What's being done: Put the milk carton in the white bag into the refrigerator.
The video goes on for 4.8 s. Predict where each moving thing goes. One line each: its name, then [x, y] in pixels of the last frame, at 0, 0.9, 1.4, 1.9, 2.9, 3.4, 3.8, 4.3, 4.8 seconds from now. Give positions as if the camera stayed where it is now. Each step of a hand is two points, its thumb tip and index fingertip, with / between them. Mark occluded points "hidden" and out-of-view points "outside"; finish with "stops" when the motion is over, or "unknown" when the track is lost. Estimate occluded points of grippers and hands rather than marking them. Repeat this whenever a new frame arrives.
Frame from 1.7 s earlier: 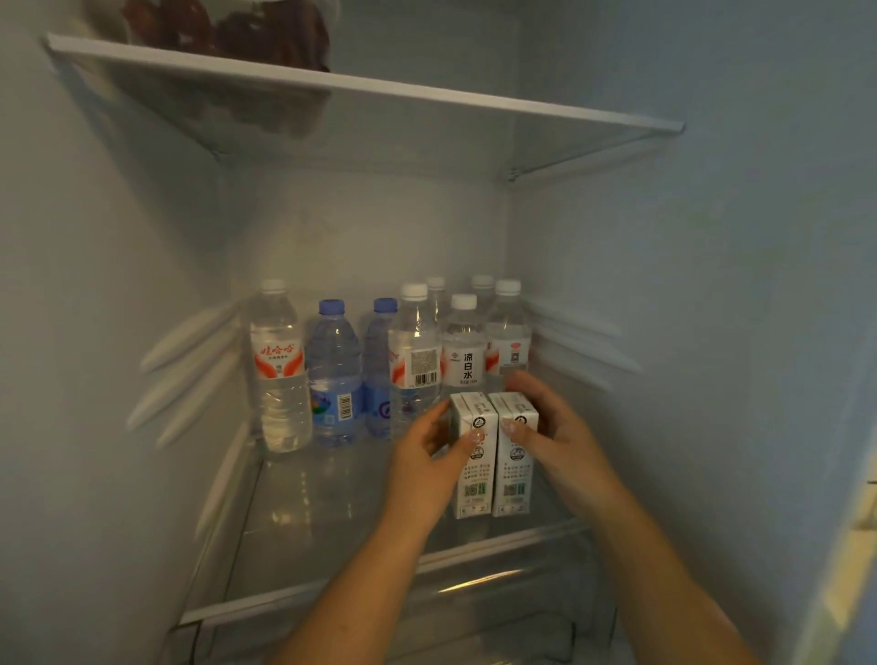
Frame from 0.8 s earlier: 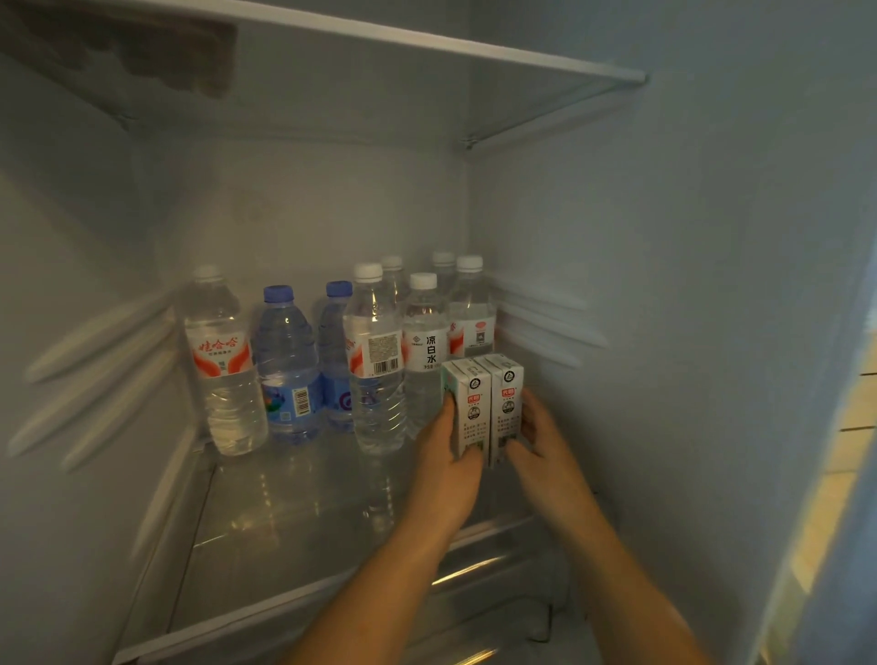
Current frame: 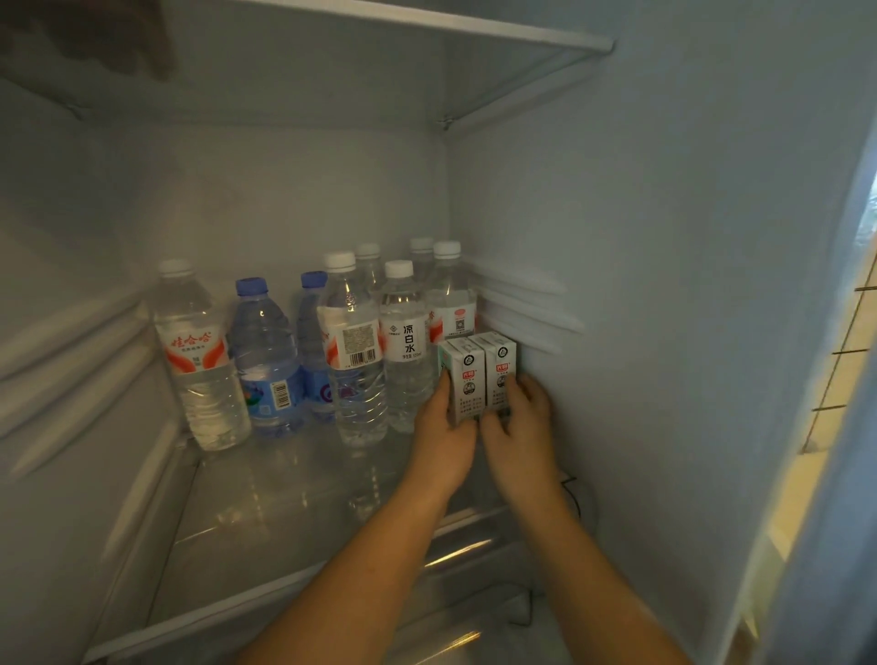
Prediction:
small white milk carton: [463, 381] [471, 402] [471, 402] hidden hidden hidden hidden hidden hidden
small white milk carton: [499, 376] [508, 394] [508, 394] hidden hidden hidden hidden hidden hidden
left hand: [474, 410]/[476, 357] outside unknown
right hand: [486, 413]/[492, 364] outside unknown

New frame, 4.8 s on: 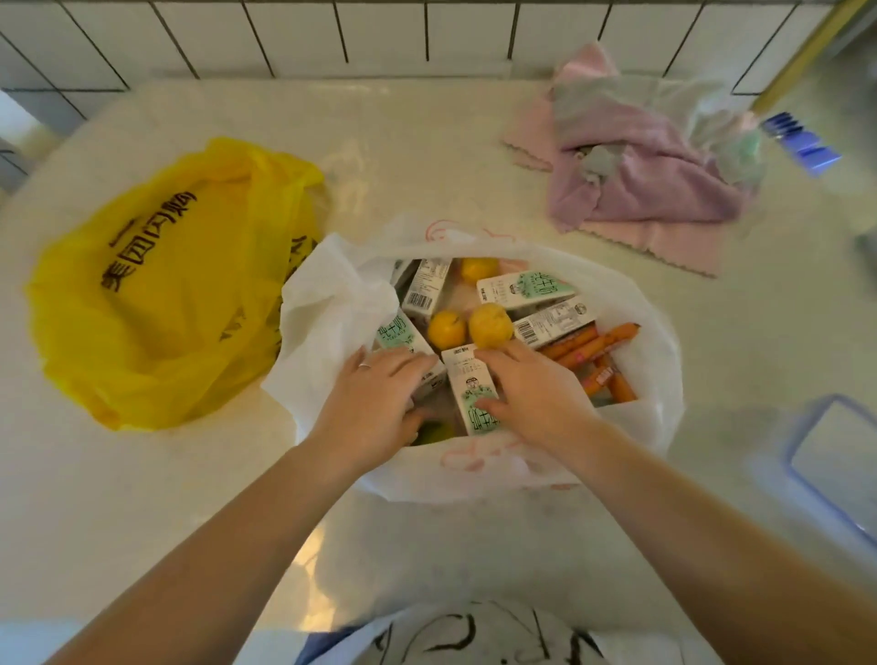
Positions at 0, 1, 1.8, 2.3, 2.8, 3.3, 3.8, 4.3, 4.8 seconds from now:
small white milk carton: [473, 389] [486, 387] [326, 303] [320, 299] [318, 300] [415, 328] [440, 356] [401, 298] outside
small white milk carton: [403, 343] [403, 343] [395, 339] [401, 340] [409, 352] [490, 335] [479, 363] [481, 284] outside
left hand: [432, 401]/[435, 345] [463, 404]/[470, 324] [355, 336]/[326, 292] [350, 332]/[319, 288] [353, 335]/[314, 291] [428, 355]/[425, 313] [460, 380]/[451, 337] [420, 324]/[400, 245] outside
right hand: [470, 393]/[471, 344] [468, 329]/[453, 346] [398, 380]/[403, 325] [400, 364]/[408, 335] [405, 347]/[415, 349] [474, 363]/[510, 328] [469, 387]/[495, 319] [468, 317]/[475, 234] [4, 571]/outside

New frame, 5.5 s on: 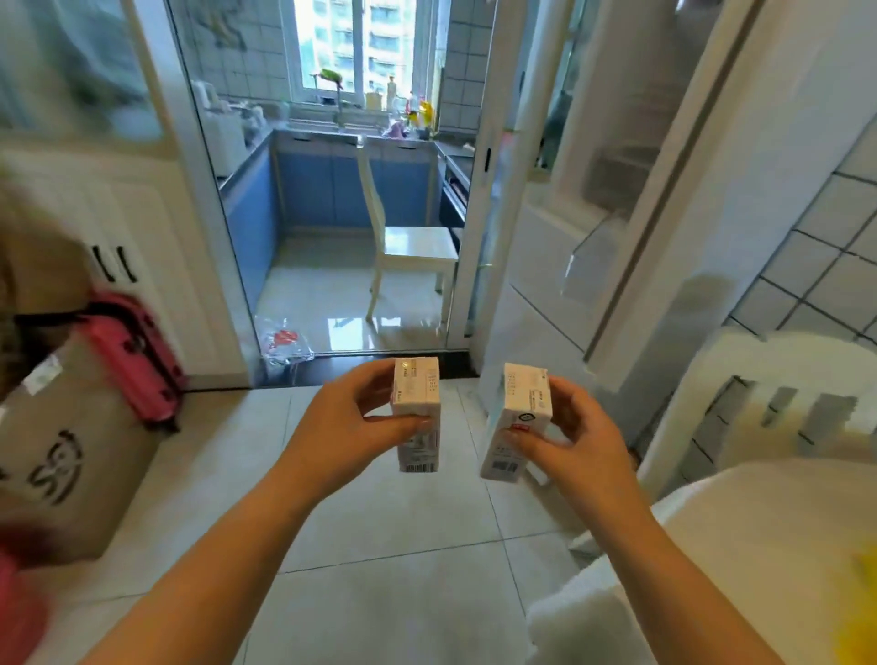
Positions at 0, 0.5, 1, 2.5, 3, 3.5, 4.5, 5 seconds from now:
small white milk carton: [417, 413] [398, 217] [465, 167] [694, 139] [697, 141] [706, 147] stops
small white milk carton: [517, 420] [447, 218] [497, 176] [706, 143] [715, 153] [721, 151] stops
left hand: [423, 419]/[416, 360] [403, 222]/[398, 191] [470, 172]/[473, 150] [702, 137]/[714, 121] [699, 146]/[715, 121] [698, 160]/[716, 132] [698, 156]/[716, 132] [627, 173]/[650, 156]
right hand: [511, 431]/[539, 382] [445, 220]/[458, 190] [493, 181]/[507, 159] [706, 139]/[722, 125] [702, 163]/[724, 147] [711, 168]/[718, 158] [713, 167]/[727, 157] [636, 178]/[659, 165]

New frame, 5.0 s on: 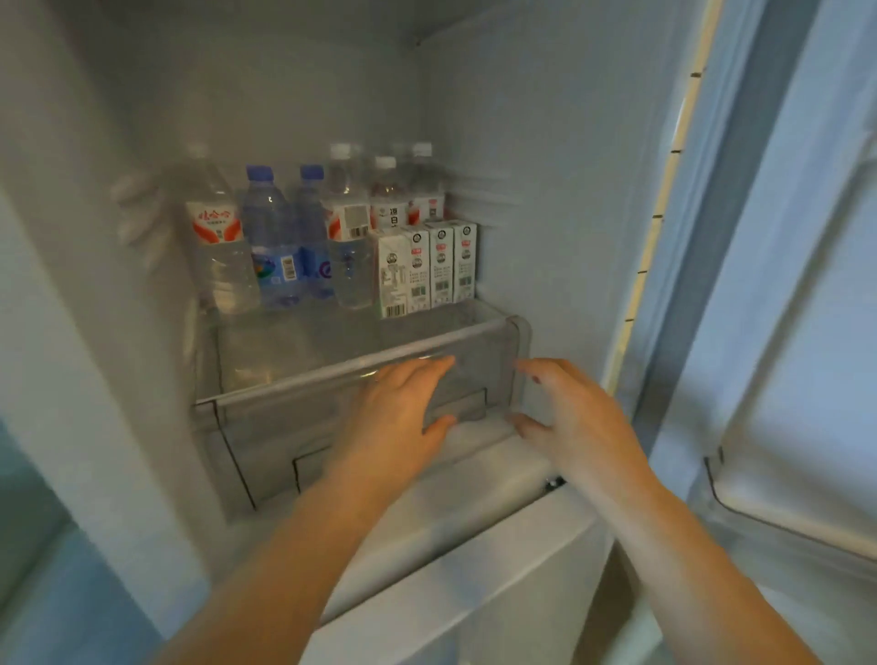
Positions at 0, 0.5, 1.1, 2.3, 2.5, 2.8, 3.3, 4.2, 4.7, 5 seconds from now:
left hand: [451, 419]/[446, 357] outside/[685, 656] outside outside outside outside outside outside outside outside
right hand: [506, 414]/[509, 360] outside unknown

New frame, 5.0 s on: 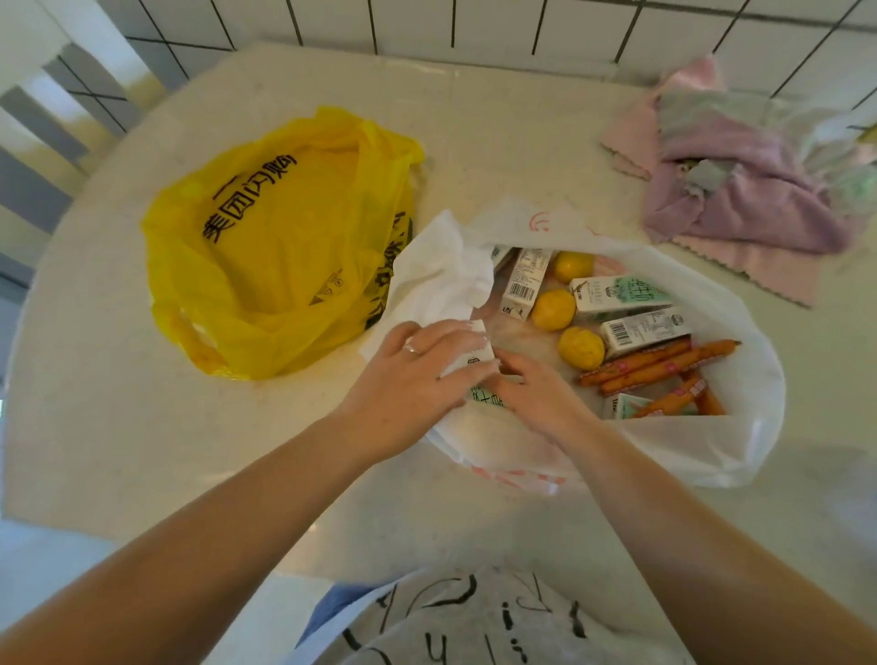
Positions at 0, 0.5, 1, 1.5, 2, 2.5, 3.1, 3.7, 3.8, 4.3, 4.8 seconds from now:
small white milk carton: [476, 370] [480, 397] [497, 391] [536, 309] [526, 315] stops
small white milk carton: hidden hidden hidden hidden hidden [464, 351] [465, 348] [487, 335] [488, 346] [483, 359] [494, 340]
small white milk carton: hidden hidden hidden [484, 383] [484, 383] [484, 383] [485, 389] [556, 376] [552, 381] [547, 384] [575, 367]
left hand: [453, 394]/[483, 356] [451, 415]/[489, 376] [478, 412]/[501, 359] [524, 348]/[524, 287] [518, 347]/[515, 299] [467, 364]/[466, 321] [469, 359]/[466, 336] [487, 366]/[475, 316] [494, 376]/[479, 329] [479, 386]/[498, 310] [505, 365]/[488, 303]
right hand: [476, 368]/[474, 343] [477, 434]/[497, 365] [478, 418]/[516, 363] [521, 330]/[541, 253] [515, 334]/[518, 276] [496, 403]/[494, 364] [487, 406]/[491, 367] [543, 378]/[560, 326] [538, 383]/[553, 332] [551, 410]/[542, 332] [553, 385]/[583, 325]

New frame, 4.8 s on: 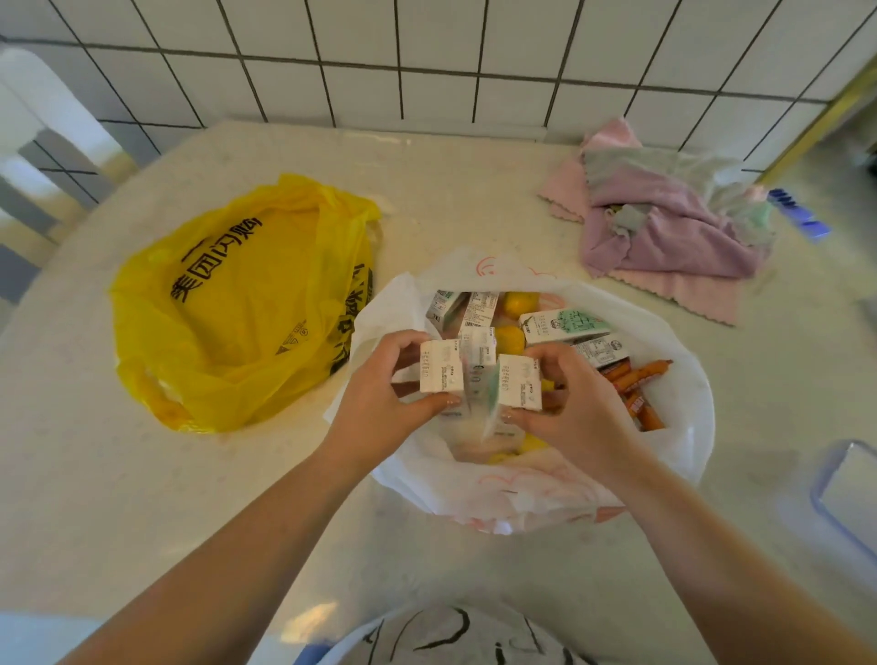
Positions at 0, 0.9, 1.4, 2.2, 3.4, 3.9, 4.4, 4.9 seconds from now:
small white milk carton: [443, 374] outside hidden hidden outside outside outside outside
small white milk carton: [514, 394] outside hidden hidden outside outside outside outside
right hand: [500, 412]/[519, 356] outside unknown

